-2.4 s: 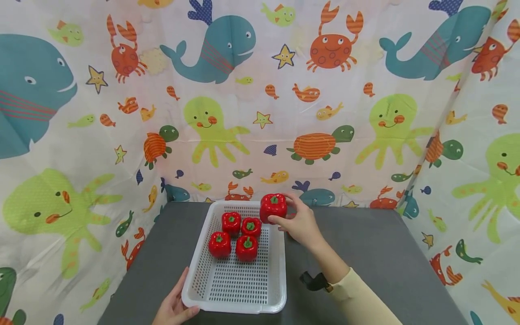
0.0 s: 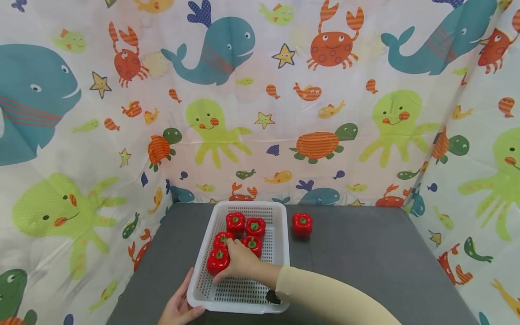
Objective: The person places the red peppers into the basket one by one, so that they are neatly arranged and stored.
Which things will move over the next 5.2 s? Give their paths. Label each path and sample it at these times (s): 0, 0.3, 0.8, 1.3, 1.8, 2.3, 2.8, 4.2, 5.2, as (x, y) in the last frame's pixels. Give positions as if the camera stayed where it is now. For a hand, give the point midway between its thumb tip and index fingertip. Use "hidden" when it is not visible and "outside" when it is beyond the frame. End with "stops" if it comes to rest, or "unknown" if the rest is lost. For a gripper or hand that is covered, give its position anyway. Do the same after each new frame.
right hand: (221, 260) (224, 262) (226, 266) (228, 259) (232, 244) (245, 221) (265, 202) (309, 211) (306, 219)

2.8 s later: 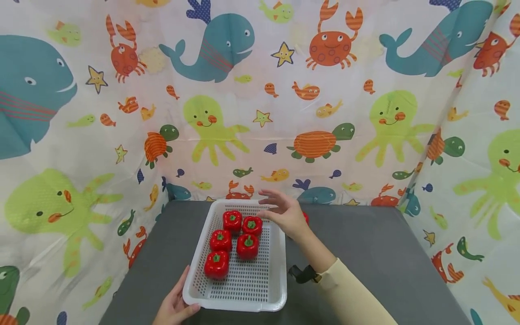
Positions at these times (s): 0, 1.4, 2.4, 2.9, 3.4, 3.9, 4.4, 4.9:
red bell pepper: (306, 219) (306, 219) (298, 222) (300, 221) (302, 212) (293, 206) (272, 213) (258, 229)
right hand: (262, 200) (306, 210) (302, 218) (306, 218) (307, 209) (299, 202) (280, 211) (265, 228)

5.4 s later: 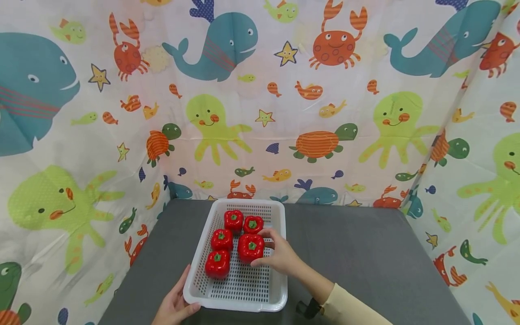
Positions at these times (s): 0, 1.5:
red bell pepper: (250, 248) (243, 269)
right hand: (257, 245) (246, 268)

